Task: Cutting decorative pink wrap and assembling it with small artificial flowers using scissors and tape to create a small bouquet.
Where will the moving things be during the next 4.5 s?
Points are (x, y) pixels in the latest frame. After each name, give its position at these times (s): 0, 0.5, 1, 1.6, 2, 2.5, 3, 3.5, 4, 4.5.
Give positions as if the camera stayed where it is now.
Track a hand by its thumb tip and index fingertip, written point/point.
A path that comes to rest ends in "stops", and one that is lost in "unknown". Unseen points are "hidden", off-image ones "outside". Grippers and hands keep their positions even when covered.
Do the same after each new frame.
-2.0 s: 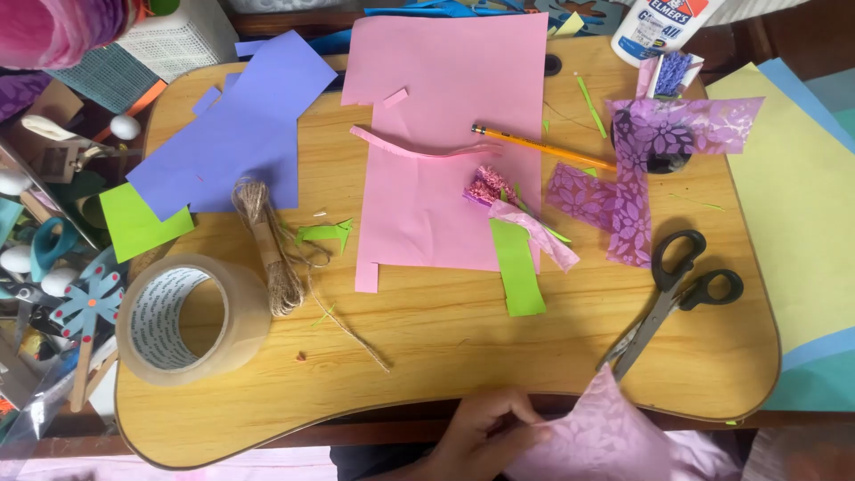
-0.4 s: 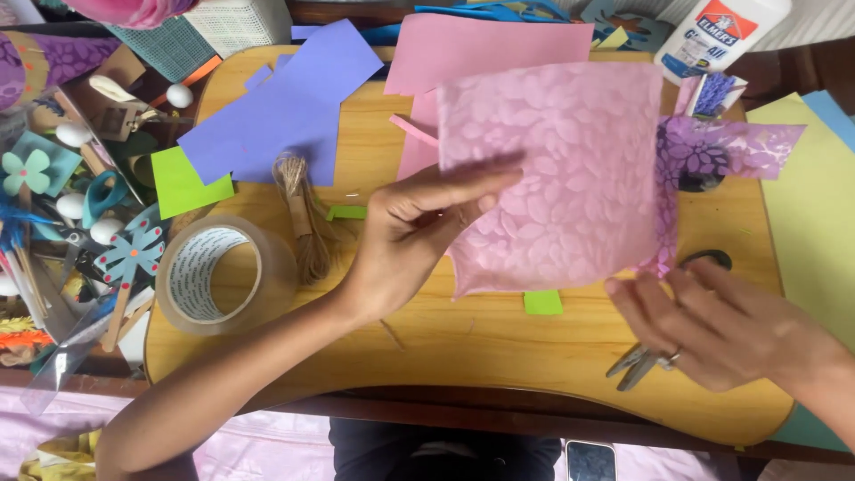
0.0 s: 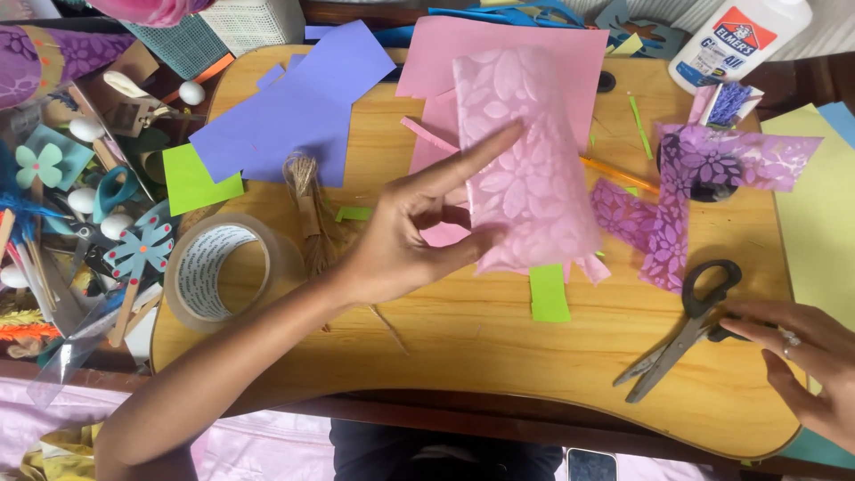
black-handled scissors: (692, 329) (707, 337) (822, 253) (769, 133) (817, 136) outside (764, 288) (671, 292) (653, 278) (651, 279)
pink floral wrap sheet: (524, 160) (531, 195) (476, 120) (503, 158) (530, 146) (652, 113) (635, 96) (691, 116) stops
left hand: (502, 239)/(508, 133) (488, 252)/(516, 140) (461, 201)/(429, 69) (465, 175)/(532, 98) (427, 118)/(458, 93) (569, 187)/(593, 123) (574, 127)/(569, 8) (617, 195)/(628, 34) (608, 197)/(625, 43) (604, 195)/(621, 45)
right hand: (768, 342)/(727, 315) (763, 324)/(714, 292) (765, 272)/(731, 247) (630, 203)/(659, 146) (654, 178)/(720, 139) (756, 102)/(822, 99) (724, 357)/(646, 276) (646, 388)/(590, 327) (635, 375)/(587, 325) (634, 372)/(596, 334)

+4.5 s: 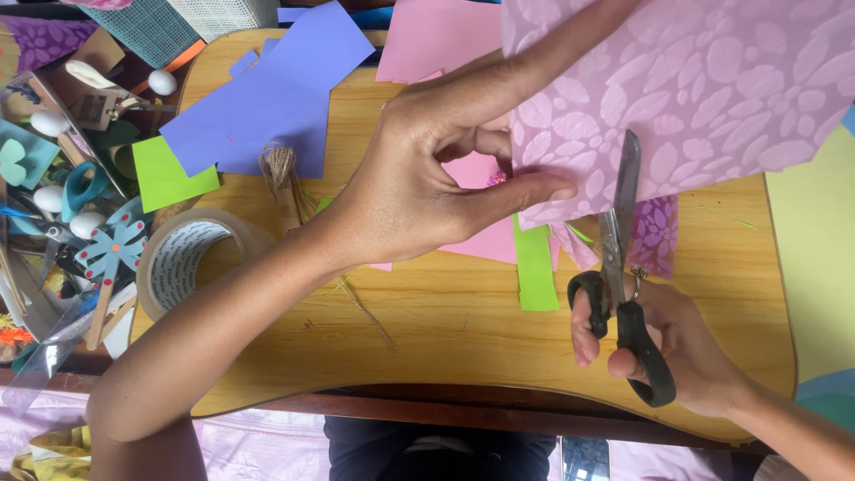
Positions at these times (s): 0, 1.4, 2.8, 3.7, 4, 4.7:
black-handled scissors: (616, 274) (625, 273) (619, 277) (678, 356) (660, 341) (652, 337)
pink floral wrap sheet: (668, 94) (682, 119) (662, 131) (636, 227) (642, 226) (614, 245)
left hand: (581, 180)/(595, 14) (601, 198)/(624, 56) (570, 219)/(596, 55) (498, 284)/(641, 184) (508, 294)/(661, 191) (486, 275)/(647, 200)
right hand: (616, 363)/(580, 324) (586, 337)/(578, 316) (598, 357)/(591, 347) (747, 449)/(699, 402) (737, 428)/(670, 397) (724, 423)/(663, 392)

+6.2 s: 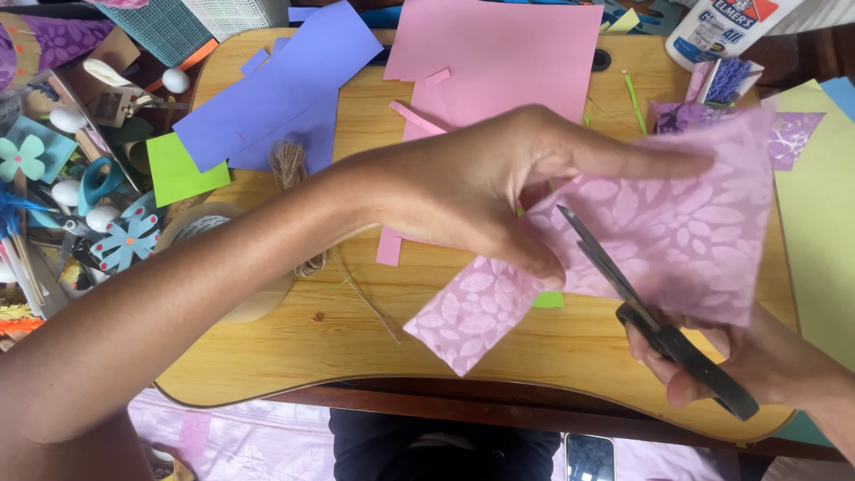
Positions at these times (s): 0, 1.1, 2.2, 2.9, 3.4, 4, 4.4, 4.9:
black-handled scissors: (637, 305) (628, 302) (756, 268) stops
pink floral wrap sheet: (648, 227) (654, 220) (327, 134) (328, 117) (407, 205) stops
small pink floral wrap strip: hidden hidden (268, 223) (408, 219) (518, 302) (521, 320) stops
left hand: (563, 267)/(699, 170) (597, 294)/(692, 156) (254, 161)/(274, 82) (395, 184)/(321, 67) (495, 329)/(497, 295) (489, 334)/(478, 335) (496, 328)/(476, 328) (495, 328)/(490, 325)
right hand: (657, 369)/(628, 338) (641, 391)/(636, 356) (796, 247)/(763, 233) (437, 242)/(432, 214) (542, 304)/(550, 288) (553, 340)/(550, 332) (549, 342)/(555, 338) (558, 343)/(548, 324)

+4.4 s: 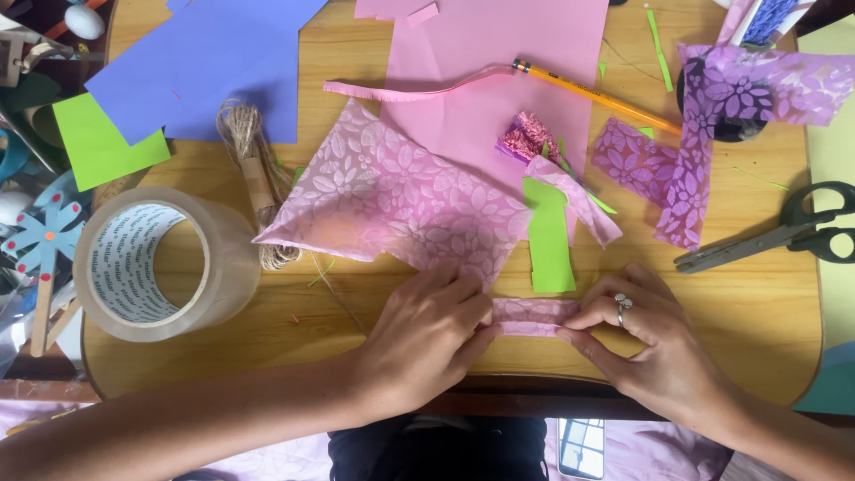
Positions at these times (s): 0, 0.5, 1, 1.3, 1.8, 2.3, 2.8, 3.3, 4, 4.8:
small pink floral wrap strip: (529, 317) (534, 314) (558, 348) (543, 335) (541, 324) (538, 327) (562, 303) (634, 229) (669, 184) (591, 171)
small pink flower bouquet: (545, 160) (545, 160) (545, 160) (545, 160) (545, 160) (545, 160) (545, 160) (545, 160) (545, 160) (555, 143)
left hand: (501, 323)/(478, 324) (500, 323)/(493, 319) (546, 351)/(568, 331) (533, 334)/(528, 347) (496, 327)/(497, 328) (504, 319)/(489, 337) (547, 303)/(554, 300) (641, 247)/(631, 236) (585, 187)/(588, 143) (578, 203)/(563, 179)
right hand: (560, 335)/(567, 332) (571, 337)/(561, 317) (584, 341)/(582, 346) (575, 340)/(564, 328) (584, 343)/(572, 319) (568, 351)/(574, 342) (577, 334)/(574, 329) (616, 277)/(621, 247) (652, 216)/(659, 203) (582, 193)/(592, 179)

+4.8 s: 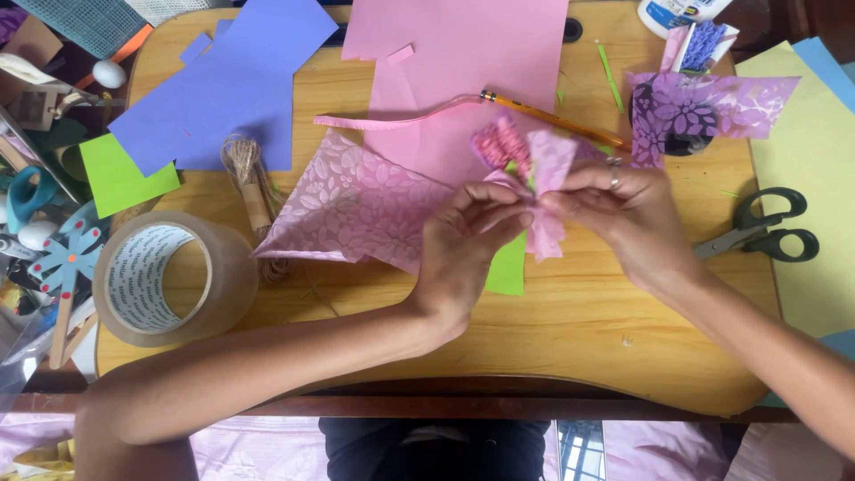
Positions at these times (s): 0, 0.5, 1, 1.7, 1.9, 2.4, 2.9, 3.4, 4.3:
small pink floral wrap strip: (549, 187) (634, 139) (623, 152) (611, 166) (626, 144) (619, 152) (618, 146) (622, 144) (594, 159)
small pink flower bouquet: (512, 163) (572, 139) (575, 142) (586, 141) (581, 128) (578, 127) (581, 121) (589, 127) (571, 138)
left hand: (535, 214)/(523, 194) (575, 198)/(568, 155) (579, 201)/(576, 160) (571, 195)/(577, 159) (570, 186)/(577, 155) (572, 182)/(580, 157) (570, 173)/(579, 130) (573, 179)/(586, 131) (554, 182)/(572, 128)
right hand: (542, 206)/(550, 194) (625, 152)/(638, 150) (611, 177)/(608, 179) (596, 181)/(608, 166) (597, 187)/(606, 177) (592, 184)/(600, 172) (592, 178)/(601, 171) (601, 184)/(605, 168) (558, 189)/(573, 178)

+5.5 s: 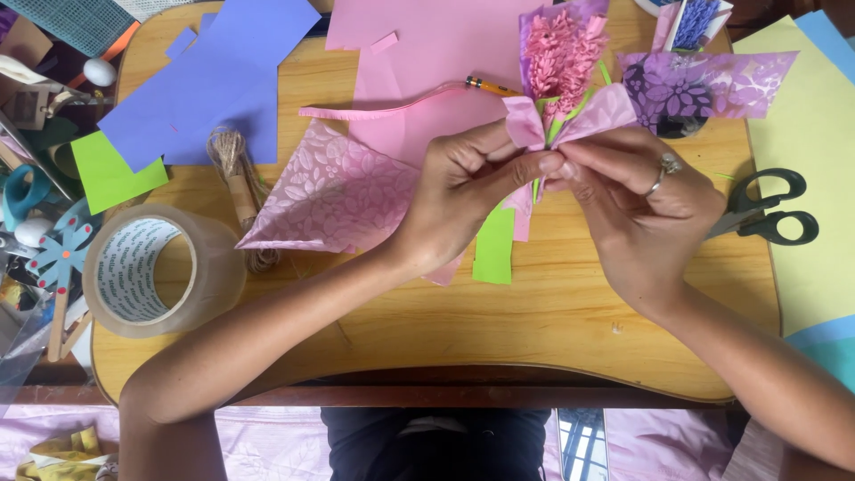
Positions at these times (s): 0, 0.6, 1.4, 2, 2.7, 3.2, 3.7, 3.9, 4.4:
small pink floral wrap strip: (590, 118) (571, 118) (542, 150) (592, 140) (577, 146) (547, 100) (546, 105) (548, 106) (570, 139)
small pink flower bouquet: (553, 96) (541, 91) (548, 110) (565, 112) (549, 125) (507, 84) (507, 92) (511, 92) (546, 119)
left hand: (550, 167)/(568, 148) (542, 157)/(563, 119) (530, 203)/(532, 201) (559, 193)/(578, 173) (549, 196)/(558, 168) (524, 151)/(529, 143) (527, 153)/(541, 127) (525, 148)/(518, 176) (540, 183)/(560, 155)
right hand: (568, 159)/(569, 148) (571, 158)/(554, 138) (523, 207)/(541, 214) (608, 192)/(595, 158) (535, 219)/(529, 189) (593, 143)/(604, 135) (531, 171)/(537, 157) (551, 162)/(538, 152) (550, 175)/(558, 148)

